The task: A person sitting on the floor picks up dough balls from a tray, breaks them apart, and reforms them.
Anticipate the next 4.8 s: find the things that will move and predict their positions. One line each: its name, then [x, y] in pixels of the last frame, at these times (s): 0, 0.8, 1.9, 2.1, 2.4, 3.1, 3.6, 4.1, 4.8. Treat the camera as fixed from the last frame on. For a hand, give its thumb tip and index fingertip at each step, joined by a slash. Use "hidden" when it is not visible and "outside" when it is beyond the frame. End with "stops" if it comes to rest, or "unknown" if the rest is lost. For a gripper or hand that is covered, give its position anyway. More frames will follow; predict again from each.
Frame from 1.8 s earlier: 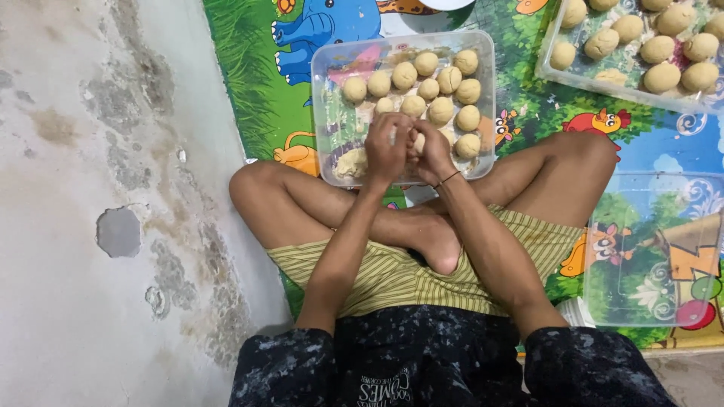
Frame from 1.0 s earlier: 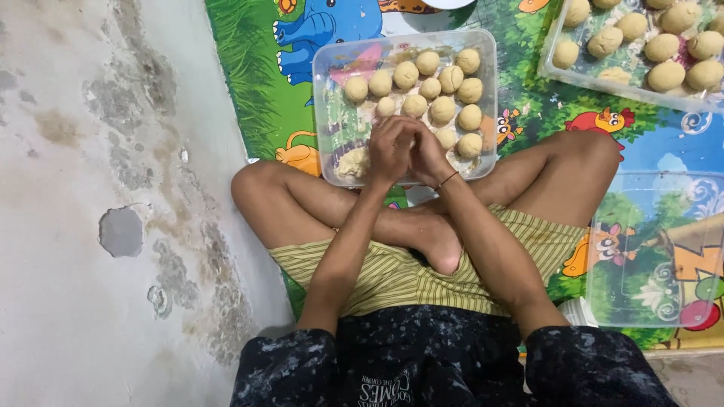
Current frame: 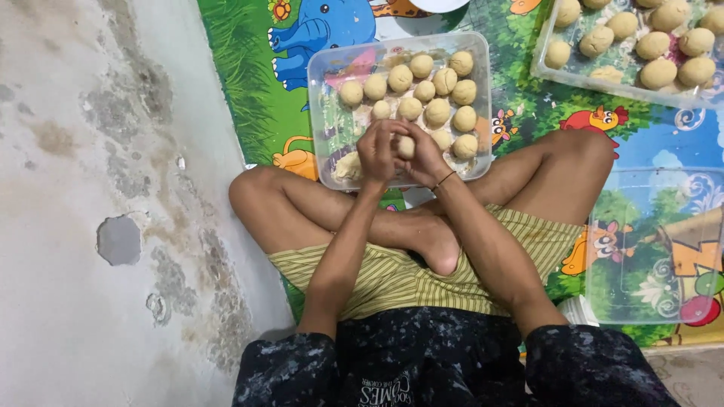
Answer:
small smooth dough ball: [405, 147] hidden [400, 149] [412, 151] [381, 134] [414, 147] [374, 142] [425, 146] [419, 157]
left hand: [386, 122]/[406, 135] [380, 110]/[395, 134] [390, 121]/[401, 146] [364, 111]/[381, 125] [369, 115]/[385, 119] [387, 116]/[396, 125] [361, 115]/[373, 136] [370, 113]/[390, 123] [371, 118]/[392, 138]
right hand: [402, 117]/[388, 128] [400, 117]/[388, 128] [398, 114]/[399, 136] [406, 117]/[412, 147] [417, 116]/[395, 110] [415, 118]/[414, 144] [420, 122]/[407, 125] [432, 115]/[426, 139] [412, 126]/[419, 148]

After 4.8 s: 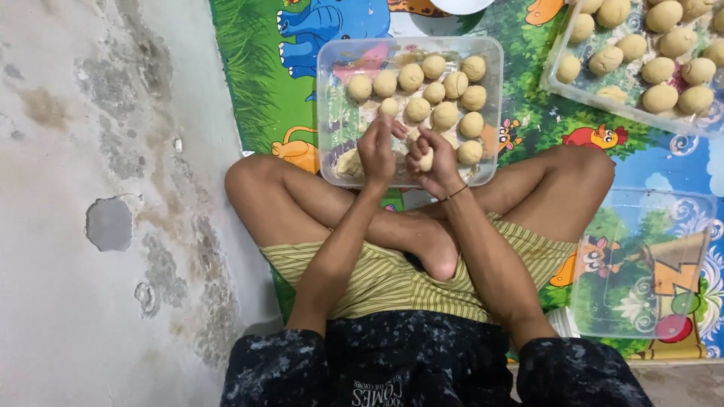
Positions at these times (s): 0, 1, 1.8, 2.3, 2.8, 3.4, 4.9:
small smooth dough ball: [425, 159] [411, 138] [422, 149] [418, 149] [413, 149] [407, 157] [396, 145]
left hand: [383, 116]/[402, 138] [387, 113]/[404, 120] [384, 115]/[402, 124] [398, 121]/[407, 146] [383, 118]/[407, 123] [402, 126]/[411, 146] [389, 115]/[398, 138]
right hand: [421, 128]/[426, 151] [416, 116]/[406, 127] [432, 115]/[425, 141] [414, 118]/[405, 132] [425, 127]/[413, 134] [405, 123]/[403, 142] [424, 127]/[416, 126]

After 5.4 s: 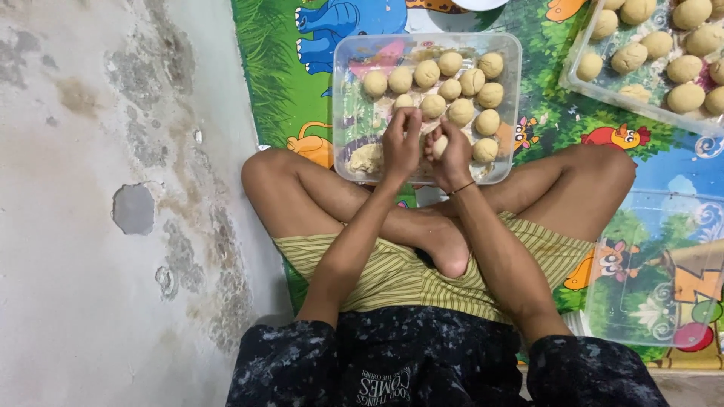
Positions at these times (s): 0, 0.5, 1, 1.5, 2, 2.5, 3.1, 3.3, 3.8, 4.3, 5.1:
small smooth dough ball: [440, 146] [436, 144] [433, 142] [411, 135] [426, 141] [418, 142] [409, 143] [411, 141] [418, 135] hidden hidden
left hand: [417, 111]/[423, 121] [407, 109]/[415, 135] [408, 110]/[422, 116] [408, 110]/[421, 126] [403, 112]/[419, 115] [430, 128]/[431, 149] [407, 114]/[413, 136] [428, 124]/[428, 137] [406, 115]/[427, 125] [443, 131]/[443, 137] [425, 116]/[429, 127]
right hand: [443, 116]/[436, 139] [433, 124]/[424, 123] [438, 116]/[429, 132] [432, 117]/[415, 125] [440, 118]/[426, 130] [431, 121]/[418, 135] [432, 123]/[424, 122] [436, 121]/[423, 127] [452, 121]/[435, 114] [429, 109]/[424, 123] [426, 117]/[414, 126]

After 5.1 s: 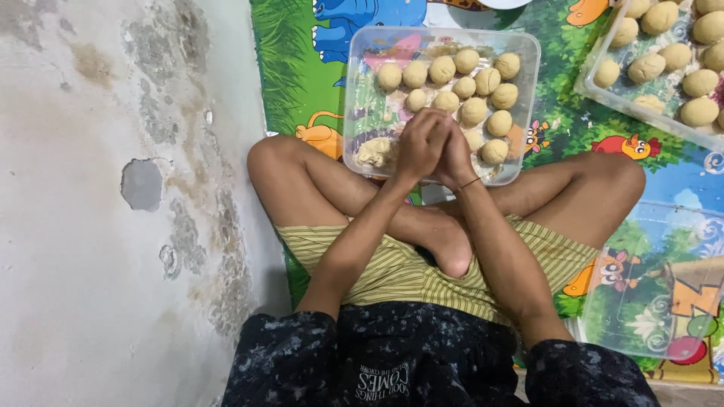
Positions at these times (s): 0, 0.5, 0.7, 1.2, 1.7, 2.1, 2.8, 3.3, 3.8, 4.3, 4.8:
small smooth dough ball: hidden [432, 138] [420, 134] [448, 147] [419, 131] [445, 142] [437, 143] [403, 121] [363, 88] stops
rough lump of dough: [376, 151] [376, 151] [376, 151] [376, 151] [376, 151] [376, 151] [376, 151] [383, 149] [390, 146] [397, 144] [417, 122]
left hand: [442, 110]/[445, 122] [423, 109]/[441, 122] [413, 101]/[426, 129] [407, 100]/[426, 109] [410, 99]/[428, 125] [408, 98]/[427, 109] [420, 107]/[434, 131] [401, 152]/[389, 145] [396, 160]/[382, 142] [409, 153]/[400, 136] [404, 102]/[406, 106]
right hand: [442, 112]/[429, 121] [444, 122]/[432, 121] [447, 118]/[435, 116] [454, 114]/[450, 141] [444, 113]/[428, 119] [452, 112]/[443, 136] [437, 118]/[432, 133] [430, 112]/[414, 118] [428, 119]/[414, 119] [415, 126]/[410, 123] [420, 135]/[422, 124]

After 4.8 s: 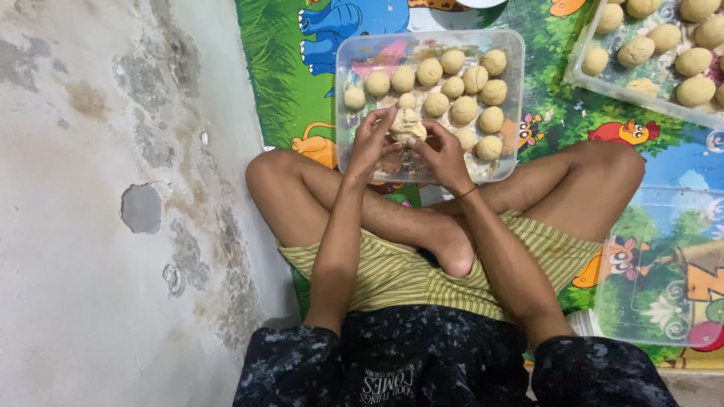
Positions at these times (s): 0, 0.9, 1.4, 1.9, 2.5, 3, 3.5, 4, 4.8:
rough lump of dough: [407, 127] [413, 131] [413, 130] [414, 131] [374, 128] [399, 134] [438, 137] [436, 149] hidden
left hand: [392, 109]/[395, 112] [418, 137]/[413, 120] [408, 132]/[403, 118] [404, 135]/[396, 120] [378, 135]/[377, 117] [403, 136]/[409, 120] [419, 130]/[422, 122] [439, 149]/[443, 140] [423, 130]/[428, 129]
right hand: [411, 139]/[413, 128] [413, 134]/[416, 128] [420, 136]/[422, 126] [427, 140]/[430, 129] [472, 107]/[479, 101] [467, 109]/[478, 107] [458, 117]/[435, 114] [437, 118]/[422, 125] [452, 112]/[449, 146]

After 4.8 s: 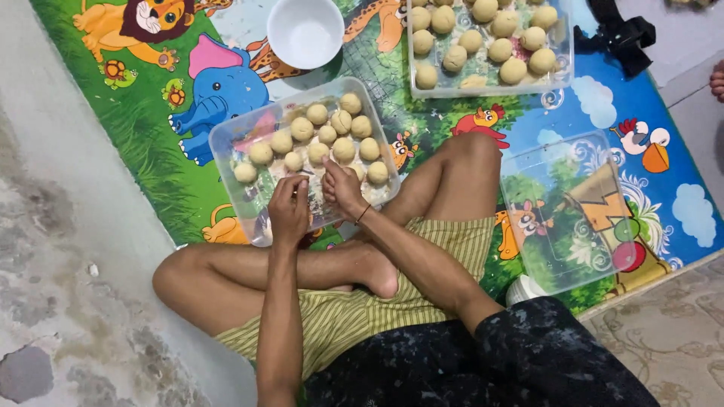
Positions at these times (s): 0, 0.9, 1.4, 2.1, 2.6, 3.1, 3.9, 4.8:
rough lump of dough: hidden [250, 199] [269, 198] [291, 189] [326, 181] [307, 188] [290, 196] [320, 187]
left hand: [303, 181]/[308, 177] [234, 188]/[243, 181] [248, 178]/[267, 188] [264, 179]/[290, 165] [302, 202]/[286, 186] [299, 182]/[292, 176] [269, 182]/[276, 180] [324, 189]/[317, 183]
right hand: [324, 156]/[334, 185] [314, 167]/[308, 165] [309, 172]/[305, 172] [310, 168]/[301, 169] [316, 167]/[317, 168] [309, 174]/[310, 174] [292, 201]/[291, 192] [308, 168]/[298, 175]

